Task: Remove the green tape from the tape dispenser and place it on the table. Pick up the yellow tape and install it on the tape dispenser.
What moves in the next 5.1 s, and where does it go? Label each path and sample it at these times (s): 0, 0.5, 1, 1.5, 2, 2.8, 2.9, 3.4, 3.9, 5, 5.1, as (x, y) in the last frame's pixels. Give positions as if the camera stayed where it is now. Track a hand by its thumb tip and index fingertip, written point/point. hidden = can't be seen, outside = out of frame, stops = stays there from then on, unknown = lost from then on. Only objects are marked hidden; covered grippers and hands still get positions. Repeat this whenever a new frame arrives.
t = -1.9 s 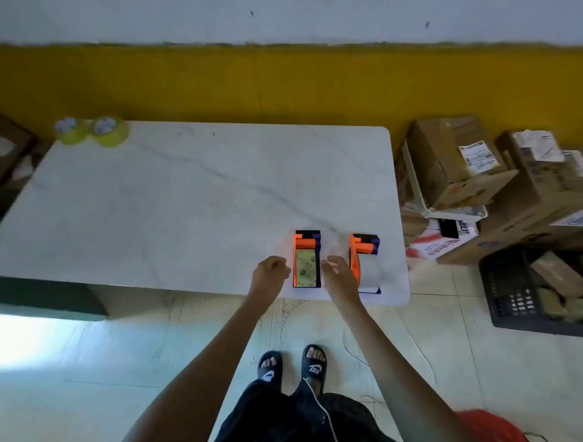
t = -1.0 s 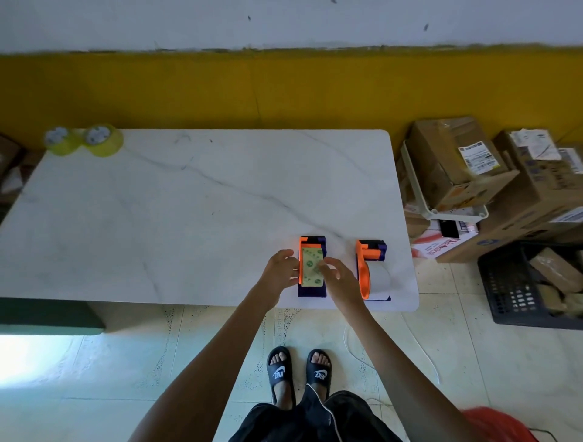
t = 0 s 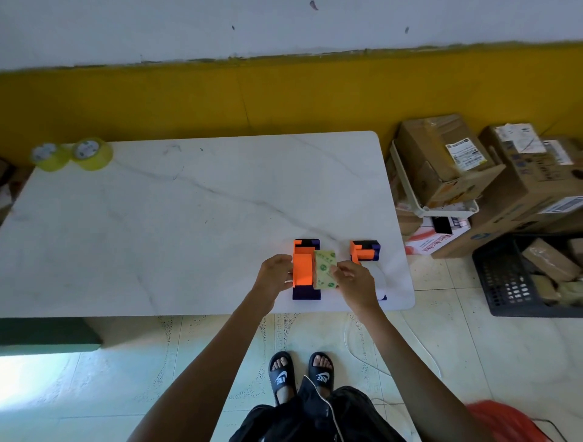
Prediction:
green patterned tape roll: (325, 270) (333, 266) (321, 253) (218, 238) (70, 256) (42, 187) (50, 177) (99, 153) (120, 142) (139, 154) (139, 154)
left hand: (291, 264)/(296, 260) (289, 285)/(300, 282) (290, 255)/(300, 255) (204, 243)/(212, 252) (48, 264)/(66, 271) (23, 186)/(35, 187) (31, 174)/(41, 176) (89, 152)/(92, 149) (119, 146)/(119, 150) (82, 168)/(90, 160) (81, 164)/(87, 160)
right hand: (332, 267)/(329, 272) (340, 265)/(338, 275) (327, 250)/(324, 258) (222, 235)/(227, 247) (64, 251)/(69, 261) (37, 180)/(38, 187) (45, 169)/(43, 174) (96, 146)/(96, 152) (128, 137)/(142, 141) (146, 156)/(155, 158) (146, 157)/(155, 159)

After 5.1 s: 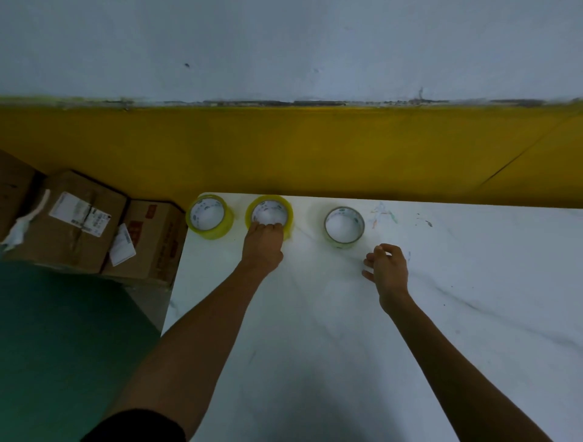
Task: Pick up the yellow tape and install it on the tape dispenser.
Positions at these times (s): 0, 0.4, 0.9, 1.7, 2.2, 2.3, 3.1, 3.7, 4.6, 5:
yellow tape roll: (270, 216) (282, 205) (331, 232) (369, 272) (421, 410) outside outside outside outside outside
left hand: (271, 245)/(274, 235) (290, 215)/(280, 203) (336, 219)/(340, 217) (384, 278)/(387, 267) outside/(445, 414) outside outside outside outside outside
right hand: (379, 248)/(378, 245) (379, 232)/(369, 230) (343, 220)/(348, 218) (398, 272)/(397, 255) outside/(466, 426) outside outside outside outside outside

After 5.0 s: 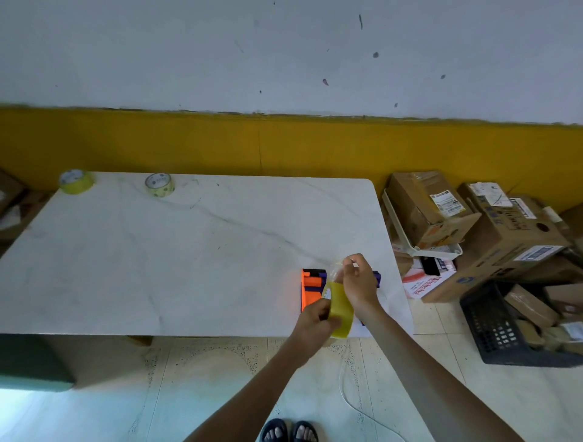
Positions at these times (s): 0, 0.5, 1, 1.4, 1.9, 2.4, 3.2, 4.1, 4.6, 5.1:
yellow tape roll: (339, 309) (351, 302) (343, 297) (339, 299) (321, 302) (312, 304) (306, 302) stops
left hand: (337, 322)/(342, 318) (351, 312)/(353, 310) (310, 307)/(302, 299) (300, 289)/(307, 287) (318, 297)/(310, 309) (309, 308)/(306, 311) (311, 322)/(301, 303) (305, 323)/(298, 304) (305, 322)/(298, 304) (314, 314)/(297, 303)
right hand: (350, 264)/(342, 266) (359, 258)/(353, 263) (349, 255)/(344, 260) (346, 257)/(339, 262) (335, 265)/(327, 267) (321, 266)/(314, 269) (319, 283)/(319, 286) (312, 284)/(323, 281) (310, 289)/(315, 294) (321, 288)/(322, 288)

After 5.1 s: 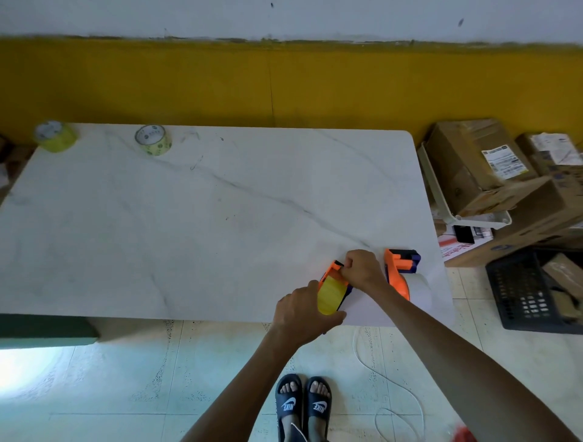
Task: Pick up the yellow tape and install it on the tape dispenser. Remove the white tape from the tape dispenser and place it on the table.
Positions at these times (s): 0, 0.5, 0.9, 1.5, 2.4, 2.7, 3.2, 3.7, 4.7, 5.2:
yellow tape roll: (332, 294) (320, 300) (314, 303) (315, 271) (335, 282) (331, 281) (329, 291) stops
orange and blue tape dispenser: (334, 287) (326, 291) (323, 293) (330, 246) (331, 278) stops
left hand: (343, 311)/(321, 294) (330, 318)/(305, 296) (320, 323)/(304, 300) (331, 287)/(303, 275) (352, 277)/(329, 280) (349, 287)/(323, 285) (354, 260)/(314, 250) (315, 137)/(288, 135) (399, 244)/(398, 250) (400, 296)/(406, 304)
right hand: (347, 271)/(350, 273) (372, 245)/(373, 247) (371, 239)/(372, 244) (337, 235)/(322, 234) (360, 281)/(329, 302) (366, 282)/(347, 311) (374, 243)/(363, 257) (444, 128)/(410, 154) (482, 256)/(466, 255) (452, 284)/(437, 288)

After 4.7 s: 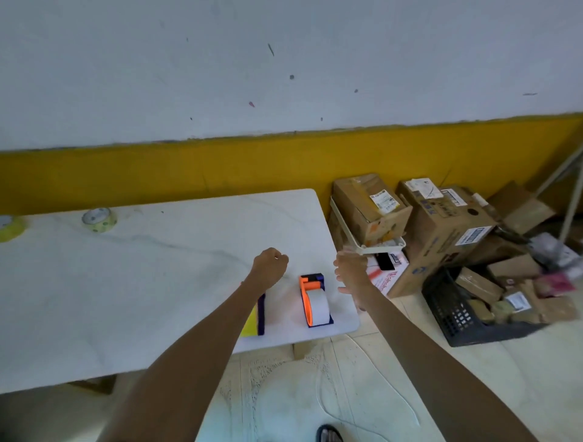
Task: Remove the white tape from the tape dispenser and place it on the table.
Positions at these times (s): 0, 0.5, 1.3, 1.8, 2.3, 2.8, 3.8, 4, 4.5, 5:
white tape roll: (318, 307) (318, 307) (318, 297) (348, 294) (345, 290) (293, 273) (3, 299) (7, 278) (2, 246) (30, 224)
left hand: (283, 259)/(283, 264) (300, 303)/(306, 310) (306, 296)/(312, 291) (305, 298)/(310, 295) (307, 307)/(311, 304) (286, 269)/(291, 267) outside outside outside (7, 219)/(11, 217)
right hand: (338, 257)/(336, 261) (336, 286)/(332, 294) (322, 294)/(325, 298) (355, 290)/(353, 287) (355, 286)/(351, 285) (302, 271)/(301, 272) outside outside outside (21, 219)/(20, 221)

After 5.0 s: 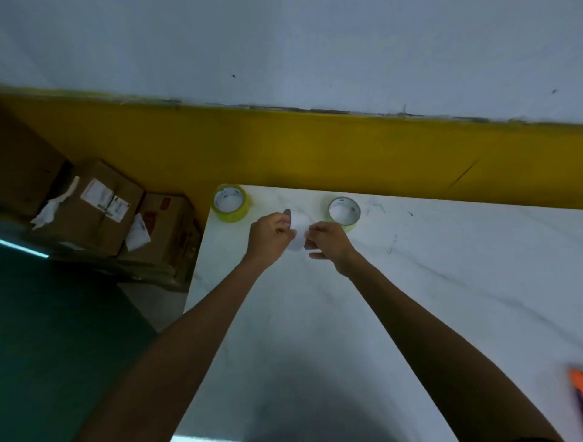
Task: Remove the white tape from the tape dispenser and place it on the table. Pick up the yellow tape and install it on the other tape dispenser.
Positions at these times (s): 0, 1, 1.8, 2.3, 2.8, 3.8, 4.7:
yellow tape roll: (230, 202) (229, 201) (252, 189) (327, 198) (531, 289) outside outside
white tape roll: (296, 230) (285, 213) (285, 213) (285, 213) (285, 213) hidden hidden
left hand: (294, 231)/(289, 225) (247, 226)/(248, 211) (249, 190)/(247, 194) (321, 197)/(323, 202) (554, 301)/(552, 302) outside outside
right hand: (309, 233)/(305, 235) (311, 231)/(306, 233) (305, 206)/(302, 211) (336, 195)/(328, 206) (571, 307)/(547, 311) outside outside

